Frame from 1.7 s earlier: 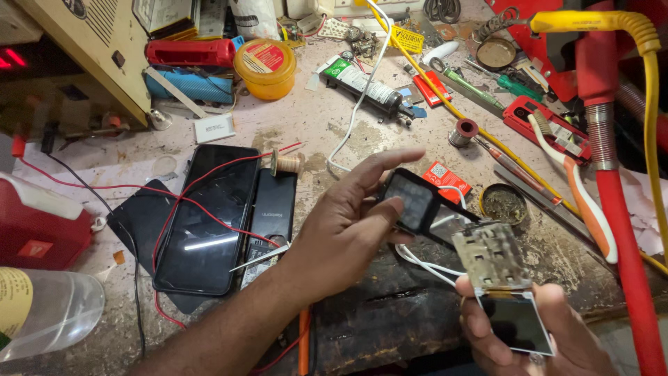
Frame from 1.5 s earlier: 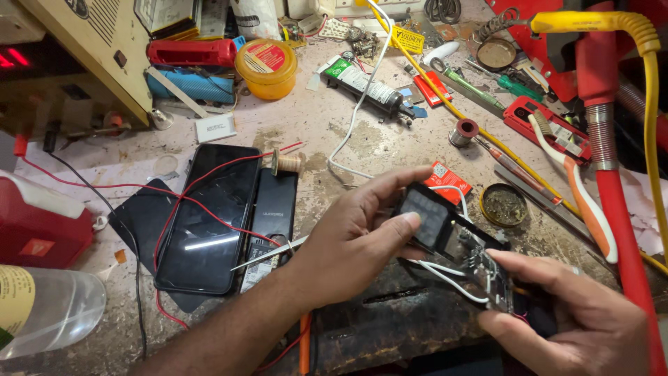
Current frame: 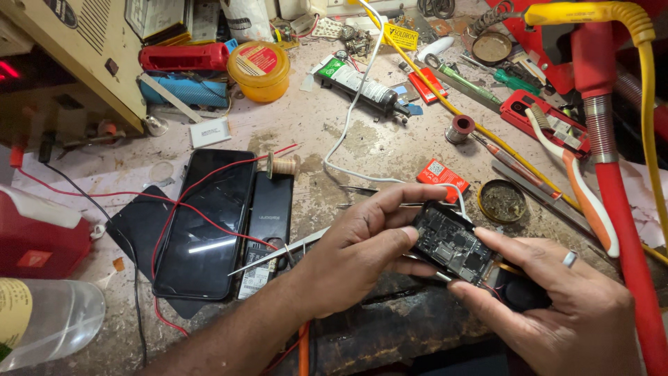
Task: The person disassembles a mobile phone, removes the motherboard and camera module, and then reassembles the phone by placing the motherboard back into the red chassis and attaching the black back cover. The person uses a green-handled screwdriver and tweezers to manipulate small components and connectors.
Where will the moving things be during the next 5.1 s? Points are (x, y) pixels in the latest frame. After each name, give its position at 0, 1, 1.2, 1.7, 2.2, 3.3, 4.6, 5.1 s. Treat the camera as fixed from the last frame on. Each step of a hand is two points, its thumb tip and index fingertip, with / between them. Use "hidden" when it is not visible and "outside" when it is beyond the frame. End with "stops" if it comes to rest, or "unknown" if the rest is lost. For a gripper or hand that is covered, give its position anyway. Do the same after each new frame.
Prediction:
black phone housing frame: (468, 238) (450, 250) (448, 253) (443, 242) (447, 237) (446, 232) (444, 231) (440, 229)
phone motherboard with attached screen and speaker: (461, 249) (479, 271) (511, 275) (497, 265) (493, 268) (492, 269) (490, 264) (495, 262)
left hand: (416, 234)/(447, 194) (411, 220)/(445, 202) (405, 228)/(446, 221) (428, 231)/(452, 225) (437, 237)/(432, 252) (438, 237)/(427, 242) (430, 235)/(426, 254) (418, 218)/(430, 229)
right hand: (465, 292)/(488, 231) (503, 318)/(503, 259) (569, 293)/(494, 284) (551, 265)/(498, 264) (547, 266)/(495, 264) (548, 273)/(492, 281) (547, 264)/(488, 281) (547, 268)/(492, 274)

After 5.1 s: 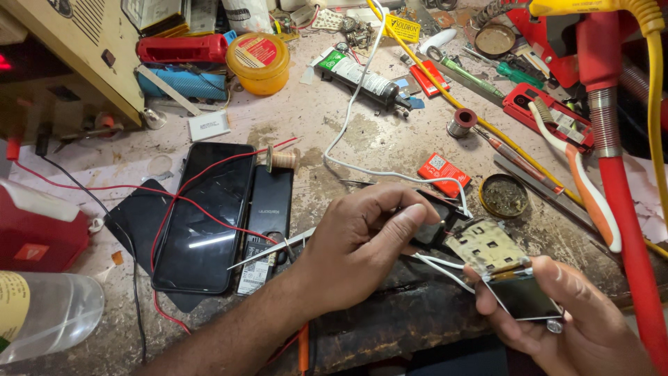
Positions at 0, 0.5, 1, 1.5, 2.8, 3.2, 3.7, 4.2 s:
black phone housing frame: (440, 223) (440, 233) (456, 238) (456, 237) (461, 229) (466, 230) (465, 229) (461, 238)
phone motherboard with attached screen and speaker: (496, 257) (476, 260) (468, 261) (468, 260) (477, 260) (476, 263) (472, 261) (496, 265)
left hand: (419, 213)/(431, 223) (420, 213)/(437, 218) (427, 219)/(428, 232) (427, 220)/(424, 234) (422, 215)/(436, 221) (434, 230)/(435, 241) stops
right hand: (548, 264)/(492, 269) (482, 304)/(497, 244) (472, 303)/(495, 244) (472, 302)/(497, 244) (505, 290)/(507, 271) (490, 294)/(514, 272) (487, 300)/(504, 265) (552, 304)/(540, 295)

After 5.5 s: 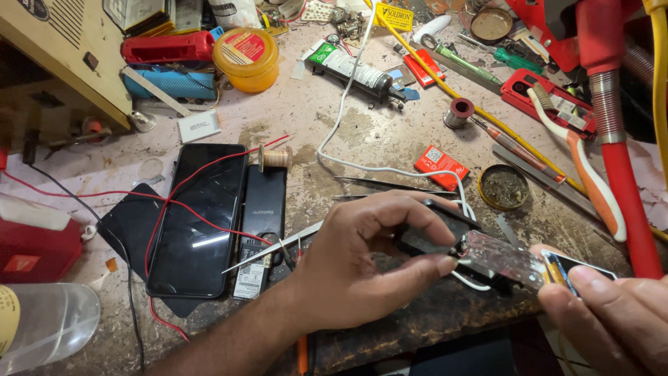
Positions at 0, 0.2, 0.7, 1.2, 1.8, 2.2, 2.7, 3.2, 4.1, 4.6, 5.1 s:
black phone housing frame: (455, 236) (459, 237) (460, 237) (462, 236) (469, 221) (477, 230) (480, 242) (478, 243) (446, 215) (442, 219) (449, 219)
phone motherboard with attached screen and speaker: (506, 261) (507, 257) (508, 262) (507, 263) (483, 237) (472, 236) (467, 241) (463, 248) (429, 215) (426, 215) (434, 220)
left hand: (446, 268)/(445, 245) (449, 272)/(448, 232) (446, 264)/(441, 248) (446, 261)/(442, 242) (417, 222)/(437, 166) (410, 227)/(440, 179) (413, 227)/(443, 190) (412, 226)/(445, 201) (385, 199)/(406, 181) (381, 206)/(397, 168) (387, 211)/(406, 182)
right hand: (569, 304)/(559, 295) (579, 296)/(562, 279) (573, 302)/(562, 281) (558, 299)/(559, 274) (483, 278)/(506, 220) (481, 277)/(502, 210) (475, 298)/(485, 232) (472, 296)/(489, 223) (444, 251)/(448, 196) (441, 248)/(444, 192) (450, 255)/(454, 197)

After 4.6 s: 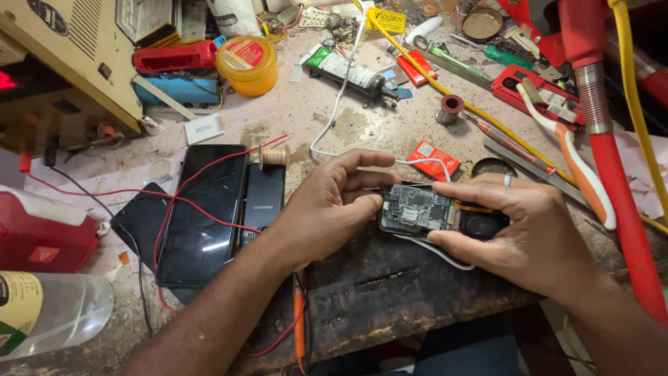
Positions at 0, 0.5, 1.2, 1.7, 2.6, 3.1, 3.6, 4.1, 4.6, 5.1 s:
black phone housing frame: (438, 213) (445, 213) (446, 198) (446, 213) (443, 213) (443, 212) (443, 213) (441, 215) (436, 212) (432, 215)
phone motherboard with attached screen and speaker: (423, 210) (430, 214) (437, 219) (434, 218) (428, 216) (429, 214) (428, 213) (424, 216) (416, 212) (416, 215)
left hand: (378, 202)/(394, 165) (384, 207)/(403, 178) (393, 203)/(411, 174) (387, 206)/(409, 180) (383, 207)/(402, 162) (390, 218)/(403, 165) (393, 220)/(404, 166) (420, 226)/(425, 183) (410, 220)/(419, 184) (416, 227)/(424, 191)
right hand: (438, 242)/(439, 187) (447, 248)/(448, 191) (454, 253)/(457, 193) (452, 253)/(453, 194) (446, 250)/(440, 195) (444, 245)/(449, 193) (445, 244)/(449, 192) (442, 252)/(441, 193) (455, 247)/(460, 176) (466, 246)/(462, 177)

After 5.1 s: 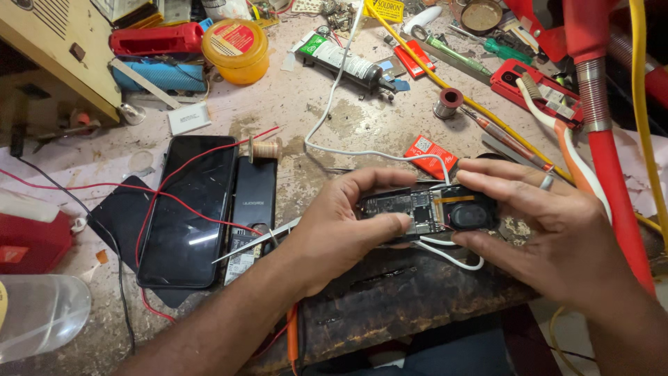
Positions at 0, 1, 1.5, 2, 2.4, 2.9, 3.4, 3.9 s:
black phone housing frame: (428, 212) (425, 204) (409, 171) (391, 175) (387, 177) (386, 182) (398, 178) (405, 185)
phone motherboard with attached screen and speaker: (411, 212) (415, 214) (398, 189) (397, 196) (400, 197) (400, 197) (407, 201) (413, 210)
left hand: (411, 225)/(420, 187) (420, 214)/(424, 188) (408, 196)/(409, 172) (406, 193)/(392, 160) (407, 201)/(400, 164) (410, 200)/(404, 176) (402, 191)/(404, 167) (405, 203)/(410, 180)
right hand: (461, 243)/(459, 174) (472, 196)/(458, 159) (479, 181)/(488, 140) (428, 208)/(425, 187) (431, 196)/(423, 183) (430, 202)/(428, 189) (429, 193)/(419, 175) (433, 197)/(423, 180)

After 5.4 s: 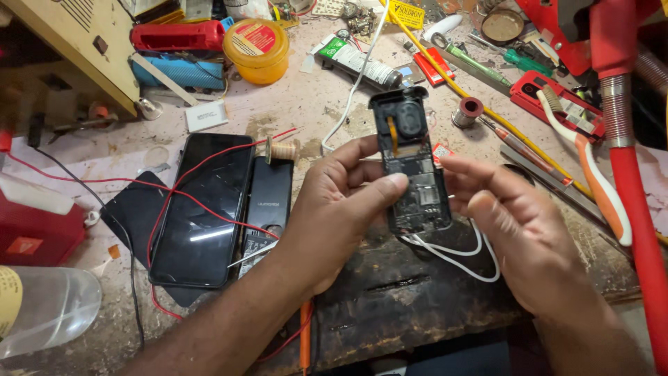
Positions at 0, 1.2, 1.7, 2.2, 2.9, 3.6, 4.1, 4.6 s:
black phone housing frame: (410, 162) (416, 158) (413, 188) (414, 216) (416, 214) (417, 215) (409, 214) (407, 212)
phone motherboard with attached screen and speaker: (415, 190) (419, 181) (407, 211) (402, 238) (401, 232) (403, 230) (395, 225) (394, 224)
left hand: (398, 182)/(404, 145) (410, 193)/(403, 142) (414, 204)/(419, 172) (427, 213)/(432, 188) (429, 225)/(435, 193) (437, 231)/(440, 194) (432, 231)/(430, 202) (436, 226)/(425, 196)
right hand: (479, 201)/(445, 166) (421, 236)/(422, 226) (480, 188)/(477, 151) (483, 190)/(471, 169) (474, 193)/(483, 167) (478, 194)/(487, 172) (471, 202)/(473, 173) (471, 185)/(471, 171)

